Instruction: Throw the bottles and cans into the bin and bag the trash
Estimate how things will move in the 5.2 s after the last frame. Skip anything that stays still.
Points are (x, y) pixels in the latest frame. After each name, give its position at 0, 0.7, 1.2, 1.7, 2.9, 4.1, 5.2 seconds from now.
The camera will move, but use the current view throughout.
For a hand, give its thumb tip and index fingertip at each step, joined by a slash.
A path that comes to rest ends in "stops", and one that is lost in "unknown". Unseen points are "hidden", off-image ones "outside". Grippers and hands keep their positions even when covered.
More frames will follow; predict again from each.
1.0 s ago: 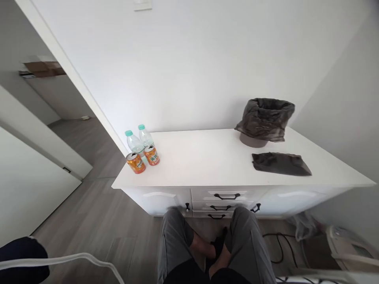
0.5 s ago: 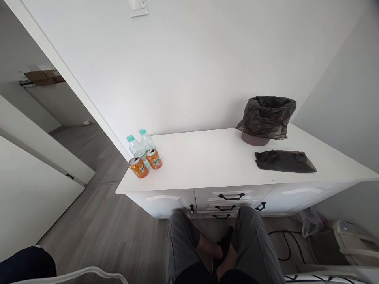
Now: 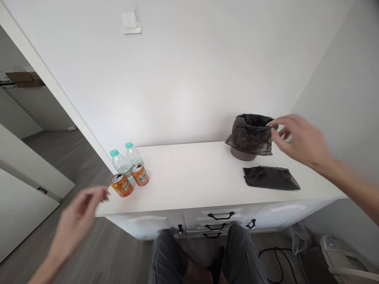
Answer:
small bin lined with a black bag: (251, 136) (250, 137) (209, 152) (191, 163) stops
orange soda can: (140, 175) (140, 175) (140, 177) (143, 173) (183, 159) (183, 159) hidden
orange soda can: (122, 185) (122, 185) (122, 185) (122, 185) (122, 185) (157, 153) (200, 159)
right hand: (271, 132)/(268, 125) (248, 131)/(252, 132) (215, 150)/(219, 152) (236, 164)/(237, 162) (227, 184)/(227, 183) stops

